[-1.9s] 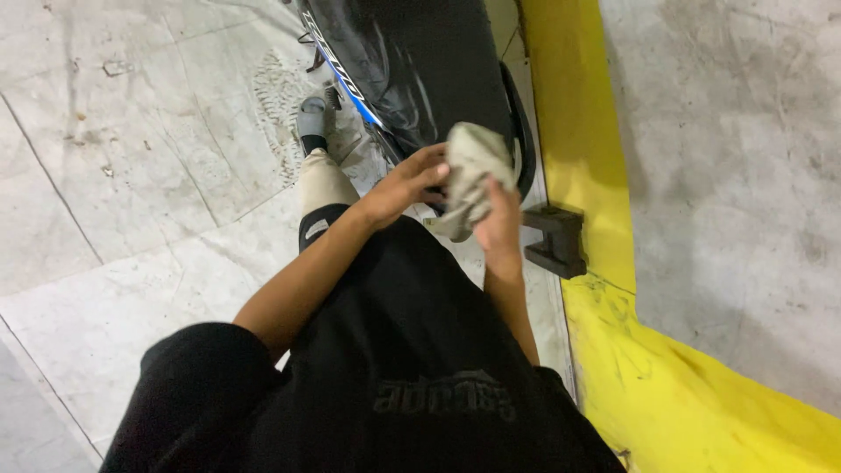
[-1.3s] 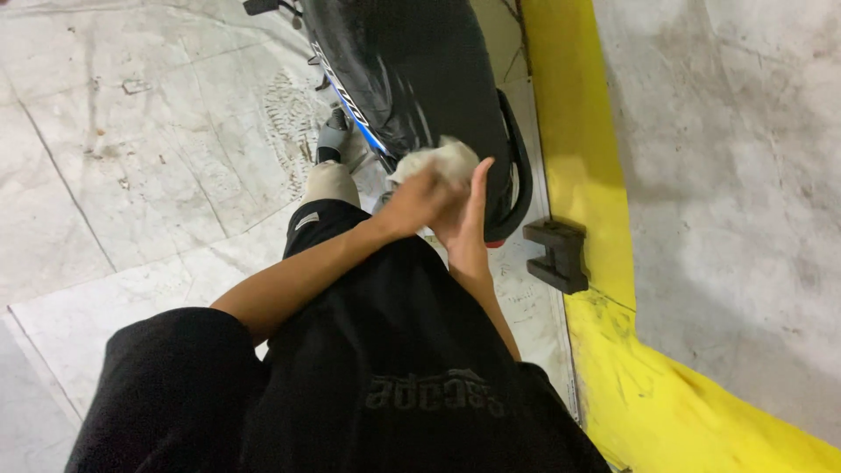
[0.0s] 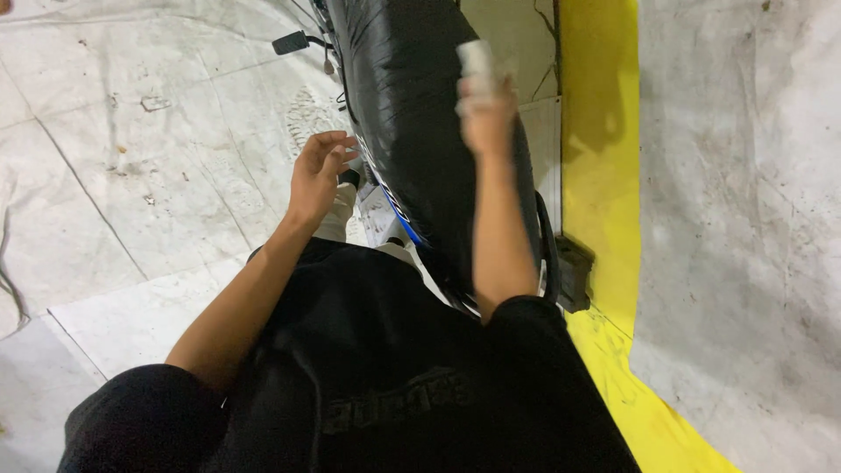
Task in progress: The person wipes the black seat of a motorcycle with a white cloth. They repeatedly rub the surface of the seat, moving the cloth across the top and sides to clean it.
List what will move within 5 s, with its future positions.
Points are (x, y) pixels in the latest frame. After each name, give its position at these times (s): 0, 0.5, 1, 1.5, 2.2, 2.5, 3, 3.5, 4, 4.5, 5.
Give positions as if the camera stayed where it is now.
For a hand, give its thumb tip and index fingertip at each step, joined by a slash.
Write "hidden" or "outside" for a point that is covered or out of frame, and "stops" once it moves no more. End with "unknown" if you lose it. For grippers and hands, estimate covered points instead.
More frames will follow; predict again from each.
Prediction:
white cloth: (476, 72) (431, 122) (423, 164) (472, 68) (421, 12) (472, 41) (509, 85) (500, 91) (457, 75) (441, 20) (506, 109)
left hand: (338, 148)/(344, 137) (369, 144)/(366, 122) (405, 44)/(360, 35) (391, 57)/(360, 50) (394, 71)/(363, 58) (394, 73)/(363, 60) (398, 73)/(369, 59) stops
right hand: (470, 90)/(497, 67) (457, 128)/(457, 112) (399, 198)/(391, 177) (474, 99)/(483, 69) (442, 40)/(410, 19) (478, 63)/(470, 44) (523, 100)/(525, 83) (508, 108)/(508, 84) (473, 95)/(472, 80) (452, 38)/(443, 33) (500, 117)/(505, 125)

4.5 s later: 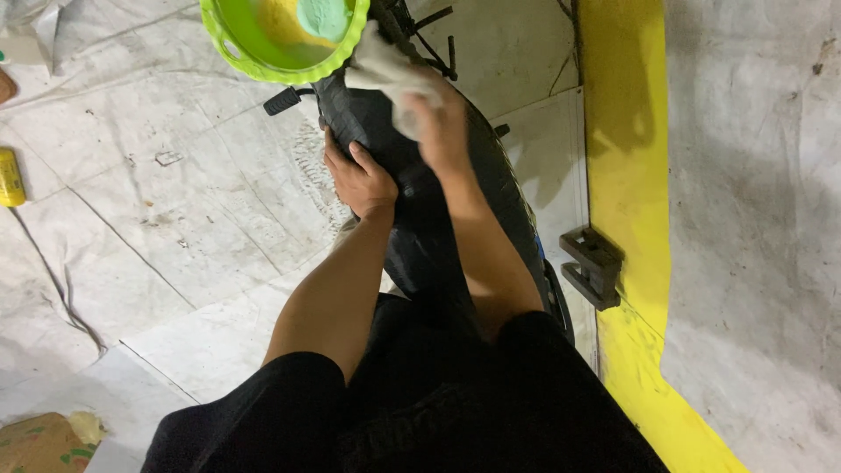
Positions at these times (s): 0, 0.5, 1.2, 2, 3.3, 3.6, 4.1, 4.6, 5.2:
white cloth: (390, 79) (489, 143) (516, 182) (470, 171) (457, 68) (397, 114) (488, 121) (437, 203) (509, 182)
right hand: (405, 99)/(397, 90) (482, 155)/(491, 159) (513, 196)/(518, 181) (466, 203)/(449, 167) (453, 89)/(457, 61) (411, 136)/(407, 109) (495, 130)/(496, 128) (450, 233)/(441, 217) (495, 203)/(505, 176)

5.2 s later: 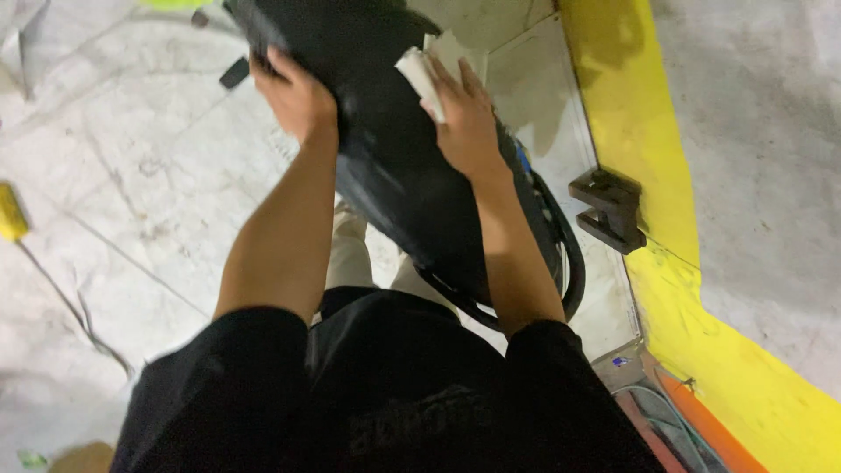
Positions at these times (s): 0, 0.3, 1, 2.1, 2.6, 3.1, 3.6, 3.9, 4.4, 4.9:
white cloth: (438, 71) (423, 128) (448, 85) (434, 182) (525, 152) (466, 252) (549, 227) (518, 262) (471, 271) (312, 192)
left hand: (273, 52)/(246, 52) (285, 39)/(236, 34) (360, 129)/(321, 94) (353, 125)/(323, 88) (353, 122)/(325, 88) (348, 116)/(321, 87) (423, 193)/(405, 164) (429, 237)/(428, 210) (442, 276)/(473, 258) (322, 199)/(313, 181)
right hand: (428, 98)/(434, 67) (452, 133)/(439, 143) (424, 124)/(410, 105) (454, 218)/(430, 194) (534, 174)/(536, 152) (496, 269)/(497, 244) (539, 247)/(538, 222) (490, 284)/(491, 267) (492, 289)/(493, 249) (482, 243)/(504, 205)

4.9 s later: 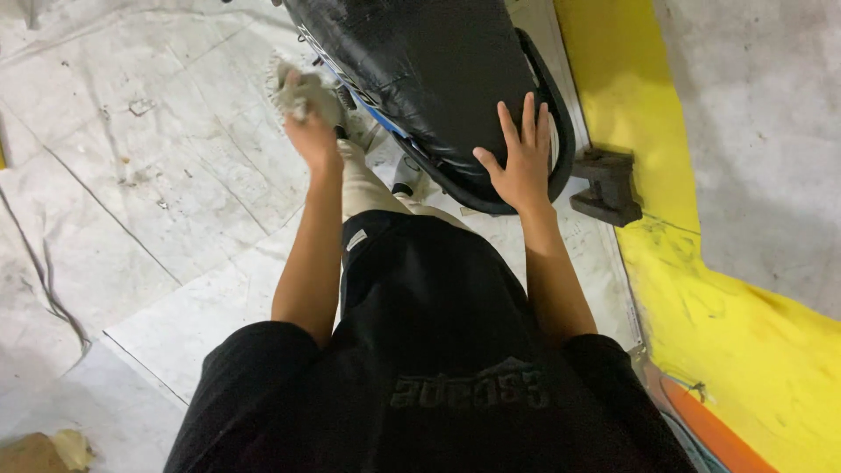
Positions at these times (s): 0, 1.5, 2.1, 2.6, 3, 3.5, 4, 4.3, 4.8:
white cloth: (301, 95) (430, 122) (361, 64) (450, 146) (409, 85) (373, 52) (345, 32) (338, 37) (323, 74)
left hand: (312, 104)/(303, 84) (413, 162)/(441, 140) (341, 77)/(347, 64) (429, 175)/(445, 146) (383, 90)/(368, 79) (377, 70)/(349, 46) (352, 38)/(337, 37) (311, 36)/(309, 31) (340, 75)/(325, 78)
right hand: (476, 149)/(500, 104) (470, 132)/(493, 91) (471, 132)/(492, 93) (477, 131)/(479, 105) (432, 95)/(447, 67) (386, 106)/(382, 51) (375, 73)/(352, 23) (372, 33)/outside (362, 11)/outside

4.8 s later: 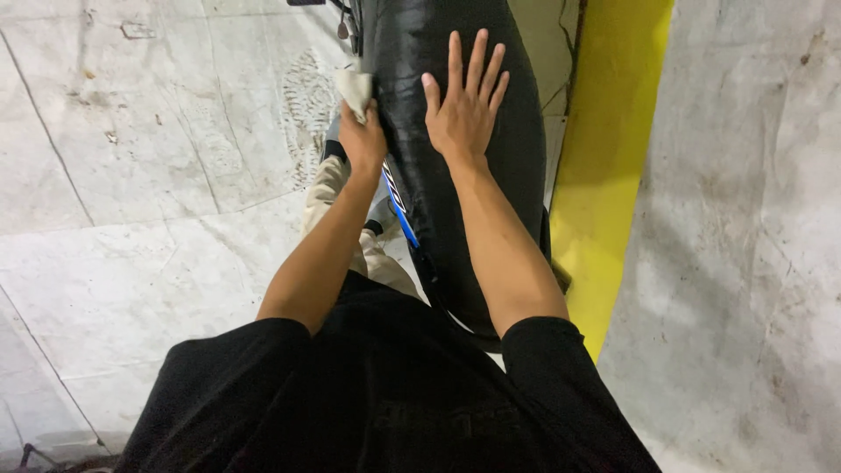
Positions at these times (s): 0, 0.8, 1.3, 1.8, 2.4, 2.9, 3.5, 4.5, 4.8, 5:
white cloth: (353, 91) (401, 22) (397, 72) (410, 68) (404, 129) (372, 34) (395, 53) (386, 53) outside outside
left hand: (370, 102)/(353, 93) (402, 35)/(395, 9) (387, 92)/(376, 57) (400, 96)/(420, 56) (391, 153)/(410, 125) (362, 50)/(368, 18) (374, 29)/(376, 25) (398, 73)/(374, 53) (381, 4)/outside outside

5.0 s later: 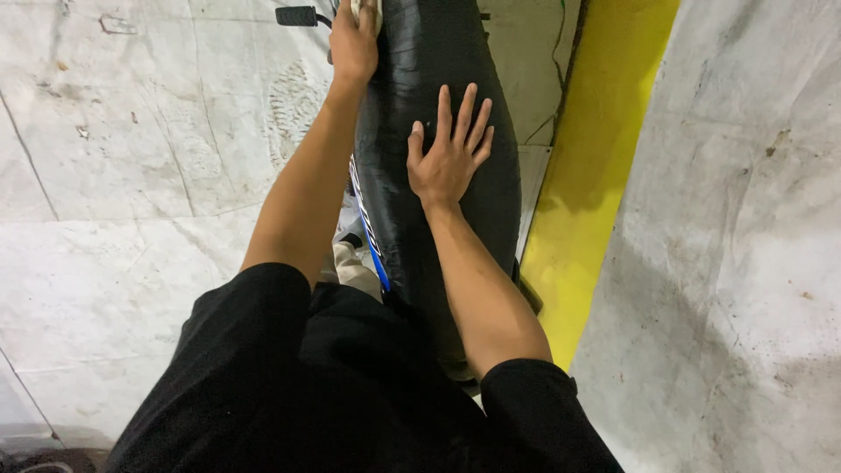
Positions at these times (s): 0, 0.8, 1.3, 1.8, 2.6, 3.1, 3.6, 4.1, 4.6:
white cloth: (368, 13) (357, 133) (354, 140) (346, 100) (350, 143) (362, 84) (363, 107) (381, 110) (369, 151)
left hand: (367, 3)/outside (361, 146)/(354, 136) (356, 149)/(348, 138) (328, 62)/(335, 68) (361, 156)/(352, 149) (369, 103)/(363, 98) (366, 114)/(348, 90) (381, 123)/(377, 89) (366, 156)/(360, 125)

